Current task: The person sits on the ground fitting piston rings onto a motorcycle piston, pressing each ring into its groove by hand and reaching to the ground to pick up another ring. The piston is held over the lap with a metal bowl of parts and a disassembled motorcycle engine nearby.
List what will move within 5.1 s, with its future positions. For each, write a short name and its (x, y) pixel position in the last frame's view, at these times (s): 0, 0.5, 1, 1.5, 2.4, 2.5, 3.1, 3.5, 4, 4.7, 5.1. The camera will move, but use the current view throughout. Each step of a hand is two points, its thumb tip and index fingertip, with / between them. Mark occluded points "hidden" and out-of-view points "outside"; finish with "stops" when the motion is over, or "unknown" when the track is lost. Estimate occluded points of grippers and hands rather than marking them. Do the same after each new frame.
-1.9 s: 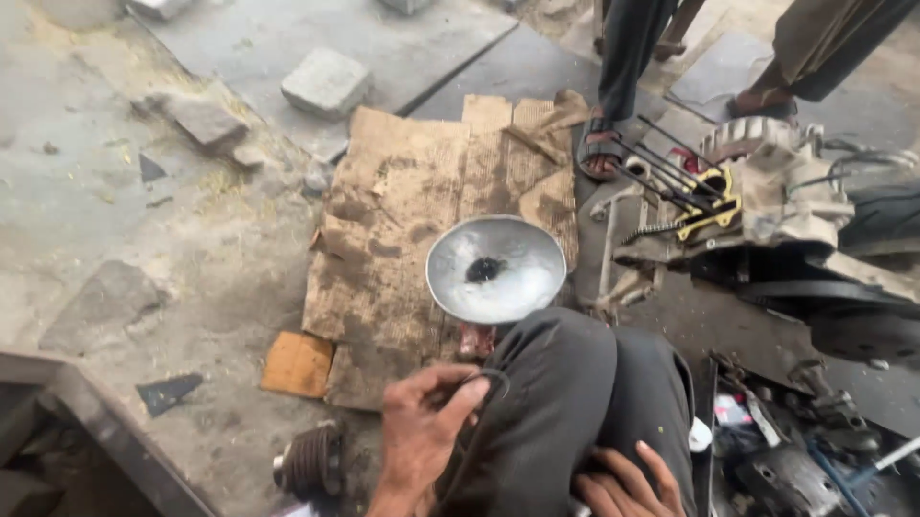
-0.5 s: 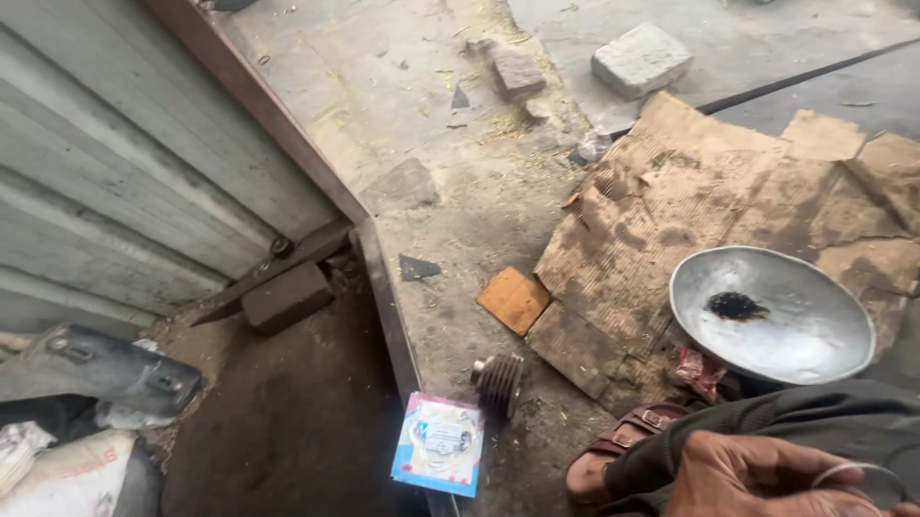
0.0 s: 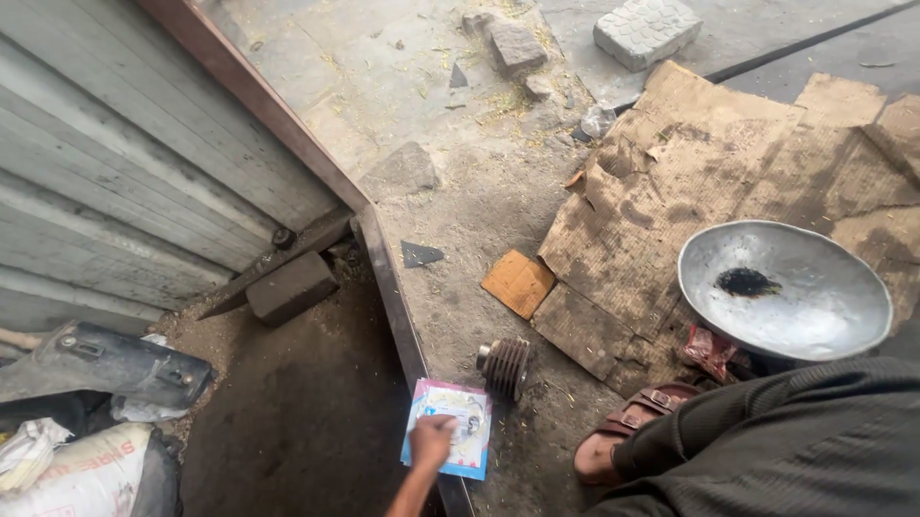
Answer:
thin dark piston ring: hidden hidden (849, 466) (858, 490) outside outside outside outside outside outside outside
left hand: (459, 422)/(455, 418) (525, 365)/(524, 350) (817, 443)/(835, 430) (847, 488)/(841, 474) outside outside outside outside outside outside outside

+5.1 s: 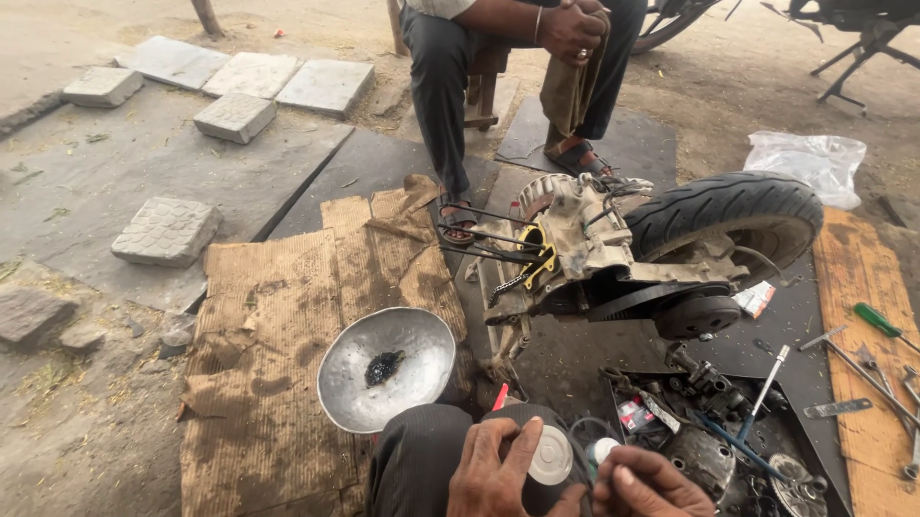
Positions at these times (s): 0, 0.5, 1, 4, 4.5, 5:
thin dark piston ring: (592, 442) (562, 456) (607, 465) hidden (571, 455) (546, 455)
left hand: (567, 487)/(533, 425) (549, 491)/(533, 429) (553, 501)/(536, 430) unknown
right hand: (629, 472)/(619, 454) (584, 487)/(578, 456) (635, 476)/(631, 462) unknown

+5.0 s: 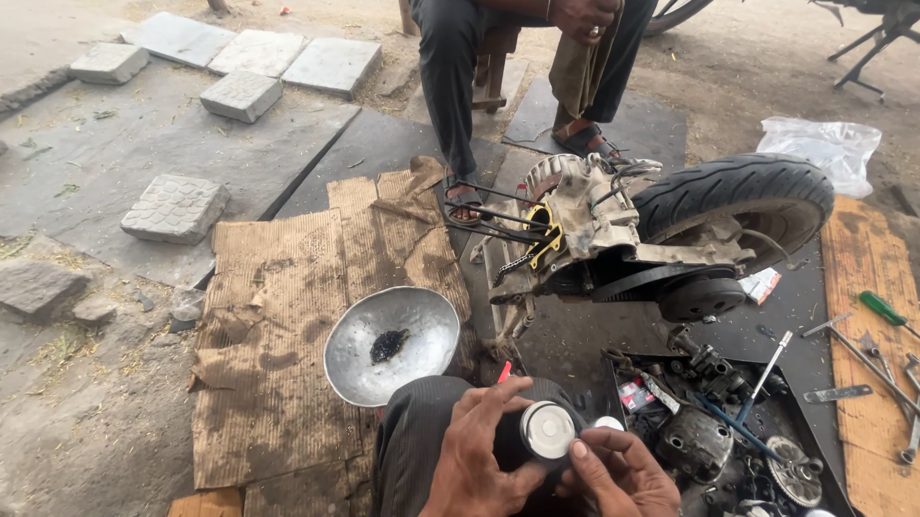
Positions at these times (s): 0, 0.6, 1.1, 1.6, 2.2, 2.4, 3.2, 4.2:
left hand: (542, 463)/(529, 383) (533, 464)/(529, 434) (531, 463)/(529, 425) (532, 451)/(533, 420) (534, 447)/(535, 423) (535, 447)/(534, 424) stops
right hand: (579, 446)/(584, 441) (557, 476)/(574, 439) (557, 476)/(565, 447) (549, 465)/(565, 433) (553, 459)/(566, 425) (556, 459)/(568, 423) (570, 446)/(575, 420) (556, 455)/(574, 421)

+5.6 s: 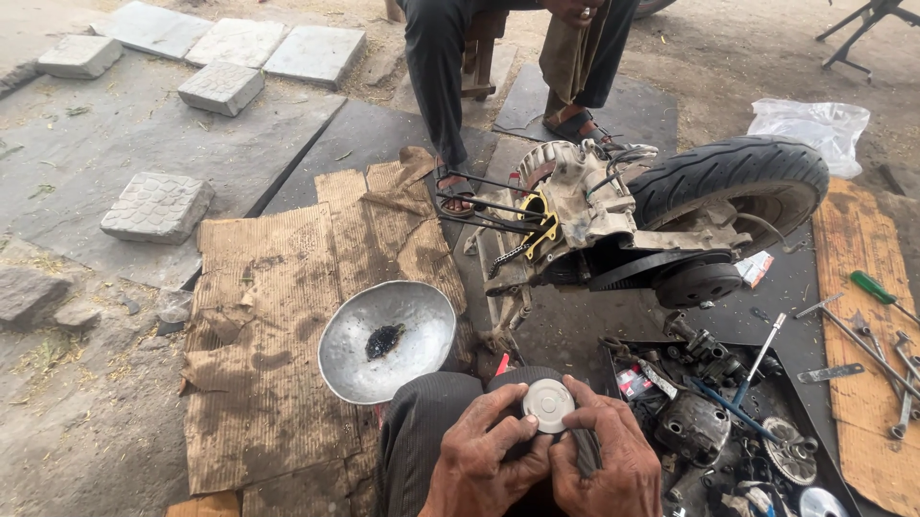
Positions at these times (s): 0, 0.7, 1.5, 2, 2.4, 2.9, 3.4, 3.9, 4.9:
left hand: (549, 442)/(530, 422) (547, 441)/(530, 419) (532, 441)/(521, 418) (534, 445)/(520, 427) (533, 447)/(521, 426) (523, 445)/(513, 426) (527, 454)/(524, 411) (532, 453)/(527, 407) (545, 457)/(534, 416)
right hand: (571, 439)/(576, 422) (568, 436)/(577, 393) (557, 442)/(574, 419) (554, 442)/(570, 429) (543, 442)/(568, 428) (569, 429)/(578, 425) (555, 461)/(574, 421) (558, 456)/(574, 417) (562, 454)/(572, 425)

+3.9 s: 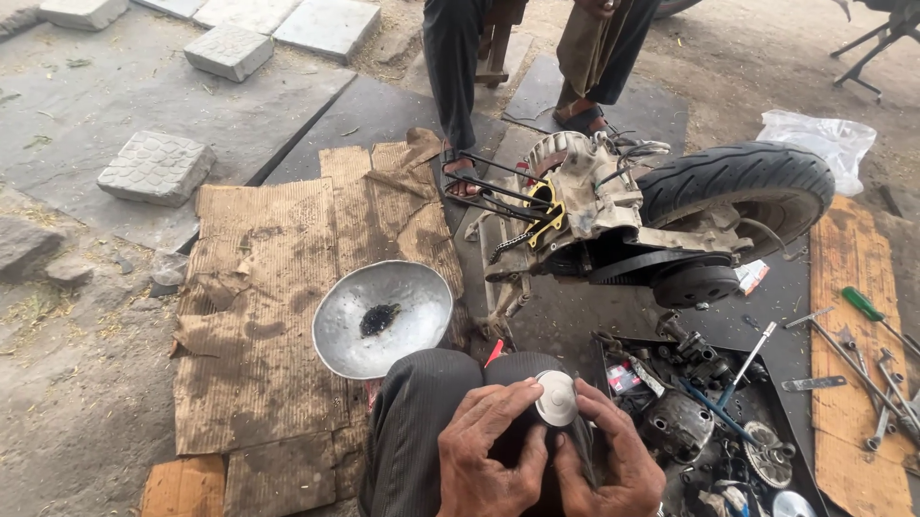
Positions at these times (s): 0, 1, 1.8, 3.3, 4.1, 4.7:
left hand: (537, 431)/(536, 385) (550, 435)/(543, 395) (552, 433)/(544, 402) (555, 424)/(538, 399) (542, 433)/(532, 401) (543, 434)/(529, 392)

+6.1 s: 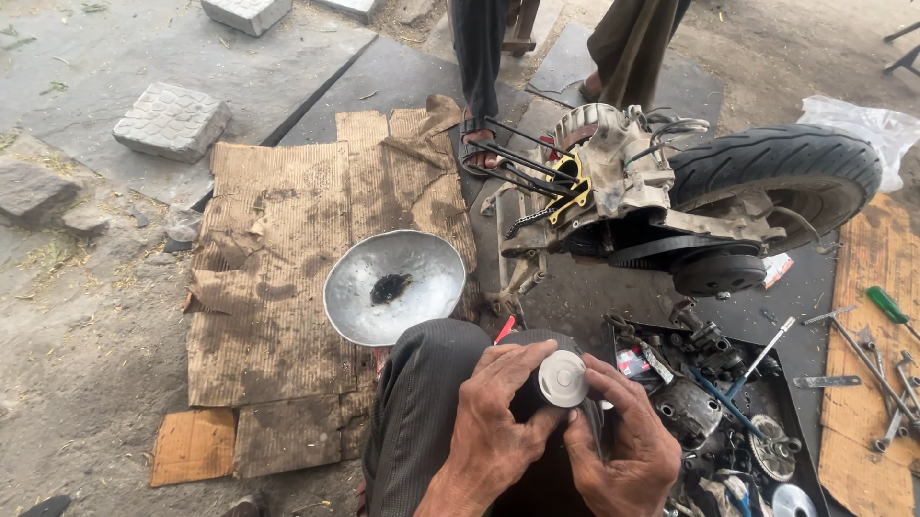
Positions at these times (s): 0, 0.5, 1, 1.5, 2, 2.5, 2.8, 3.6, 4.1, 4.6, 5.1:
left hand: (569, 408)/(553, 346) (570, 409)/(558, 354) (550, 414)/(547, 349) (550, 419)/(546, 350) (547, 420)/(548, 351) (550, 419)/(551, 353) (557, 420)/(551, 358) (559, 417)/(554, 360) (564, 414)/(557, 355) (563, 402)/(555, 349) (562, 403)/(552, 351)

